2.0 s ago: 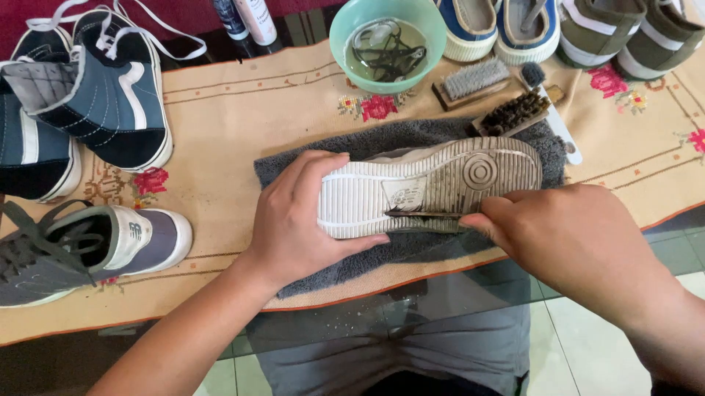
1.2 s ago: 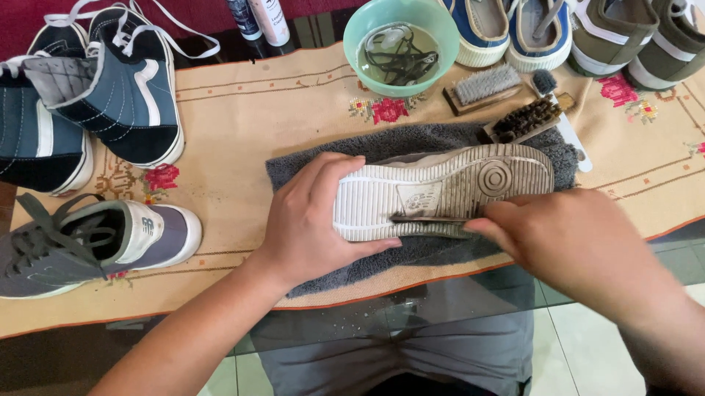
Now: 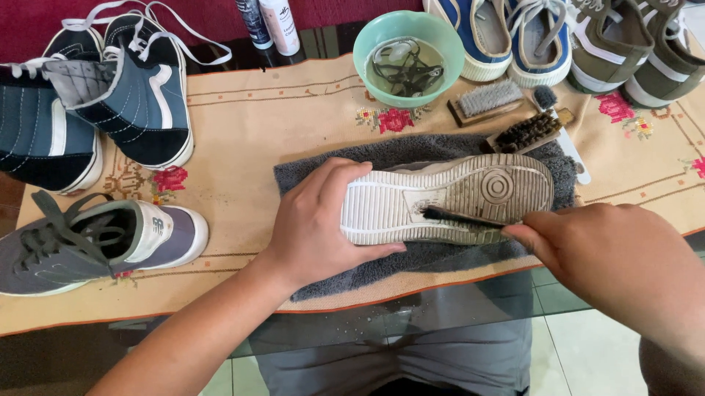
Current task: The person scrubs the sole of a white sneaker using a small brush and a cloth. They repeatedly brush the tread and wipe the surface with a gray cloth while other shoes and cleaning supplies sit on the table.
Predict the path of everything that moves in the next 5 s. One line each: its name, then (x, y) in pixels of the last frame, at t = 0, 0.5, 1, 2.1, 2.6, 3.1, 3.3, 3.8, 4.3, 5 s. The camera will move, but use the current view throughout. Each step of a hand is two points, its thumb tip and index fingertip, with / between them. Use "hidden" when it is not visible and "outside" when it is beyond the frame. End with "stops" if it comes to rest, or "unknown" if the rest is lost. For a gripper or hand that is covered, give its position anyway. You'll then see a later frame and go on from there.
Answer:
thin black long-handled brush: (485, 222) (473, 227) (472, 225) (491, 220) (490, 222) (465, 214) (486, 220) (466, 218) (469, 228) (456, 226)
right hand: (516, 240)/(531, 233) (504, 244)/(540, 248) (498, 241)/(534, 249) (521, 236)/(548, 241) (519, 243)/(546, 243) (487, 227)/(525, 231) (517, 234)/(538, 233) (486, 232)/(525, 237) (494, 244)/(529, 251) (480, 245)/(521, 249)

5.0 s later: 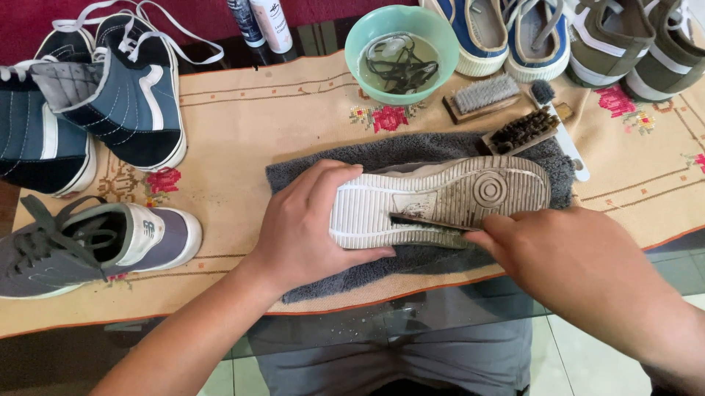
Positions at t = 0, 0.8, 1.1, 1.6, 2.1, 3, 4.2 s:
thin black long-handled brush: (452, 225) (472, 238) (459, 230) (458, 230) (426, 216) (438, 223) (462, 241)
right hand: (476, 245)/(518, 249) (504, 256)/(540, 264) (484, 253)/(515, 250) (481, 254)/(513, 260) (440, 234)/(468, 254) (454, 244)/(480, 261) (481, 264)/(513, 281)

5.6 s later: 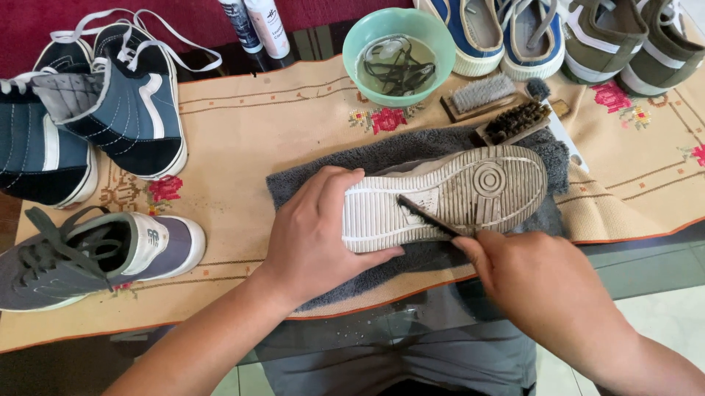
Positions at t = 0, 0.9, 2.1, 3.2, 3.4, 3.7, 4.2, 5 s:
white sneaker: (437, 204) (437, 202) (440, 203) (427, 215) (430, 216) stops
thin black long-handled brush: (446, 228) (437, 236) (424, 226) (417, 247) (428, 216) (416, 207) (405, 236) (422, 185)
left hand: (403, 253)/(359, 176) (402, 252)/(358, 174) (409, 253)/(363, 181) (380, 256)/(359, 169) stops
right hand: (463, 247)/(491, 258) (450, 256)/(480, 273) (429, 245)/(453, 285) (424, 202)/(466, 222) (430, 168)/(478, 182) (412, 156)/(457, 162) (383, 194)/(430, 188) (416, 132)/(463, 138)

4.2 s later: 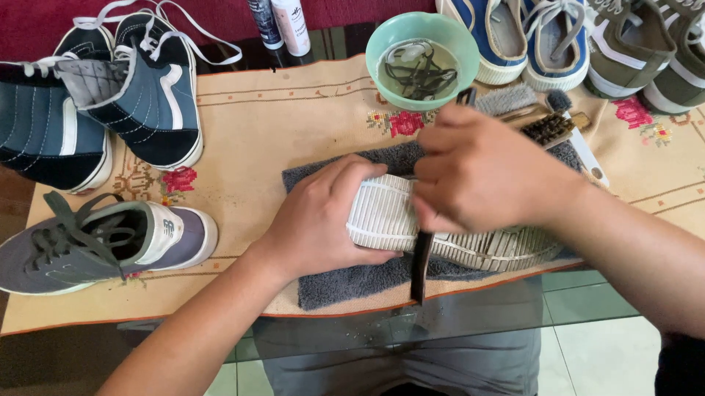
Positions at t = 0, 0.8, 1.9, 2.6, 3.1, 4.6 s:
thin black long-handled brush: (423, 242) (442, 191) (437, 202) (433, 196) (408, 254) (415, 223)
right hand: (402, 198)/(450, 195) (440, 138)/(486, 146) (432, 147)/(472, 156) (430, 141)/(473, 154) (391, 207)/(437, 208) (400, 172)/(442, 179)

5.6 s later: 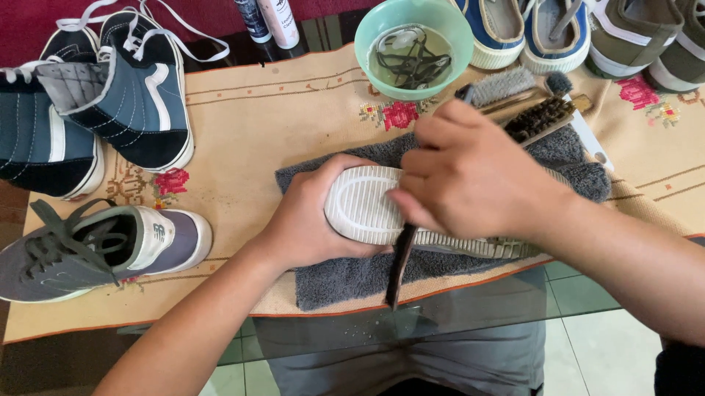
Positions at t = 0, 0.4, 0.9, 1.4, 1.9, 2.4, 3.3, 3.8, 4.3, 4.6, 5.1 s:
thin black long-handled brush: (407, 239) (427, 224) (456, 168) (430, 223) (459, 179) (440, 218) (463, 180) (446, 210) (451, 198) (441, 214) (477, 209)
right hand: (383, 196)/(428, 189) (405, 180)/(453, 180) (454, 101)/(504, 116) (405, 176)/(454, 175) (449, 120)/(493, 129) (414, 174)/(460, 171) (447, 122)/(491, 129) (425, 162)/(470, 162) (433, 142)/(484, 149) (415, 164)/(460, 163) (504, 204)/(560, 205)

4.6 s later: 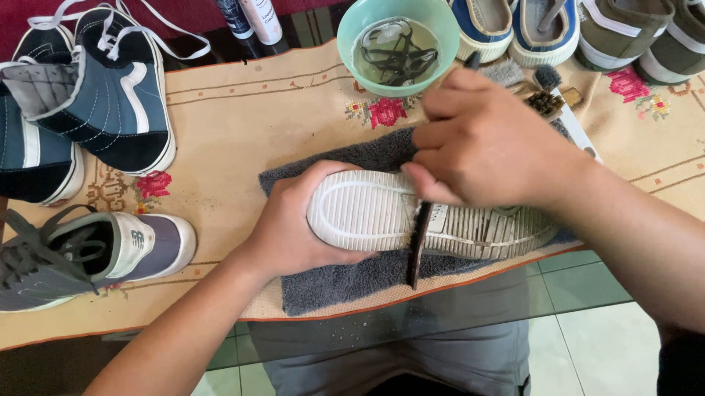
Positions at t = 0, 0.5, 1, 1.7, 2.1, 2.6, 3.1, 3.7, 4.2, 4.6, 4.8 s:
thin black long-handled brush: (424, 216) (464, 208) (426, 234) (498, 226) (379, 237) (449, 233) (499, 234) (464, 231) (424, 222) (407, 202) (427, 218)
right hand: (397, 165)/(443, 163) (491, 203)/(547, 203) (448, 242)/(488, 234) (527, 234)/(568, 233) (402, 247)/(446, 243) (471, 242)/(517, 240) (526, 251)/(570, 254) (492, 247)/(540, 251) (449, 233)/(487, 238) (426, 216)/(470, 218) (453, 234)/(494, 237)

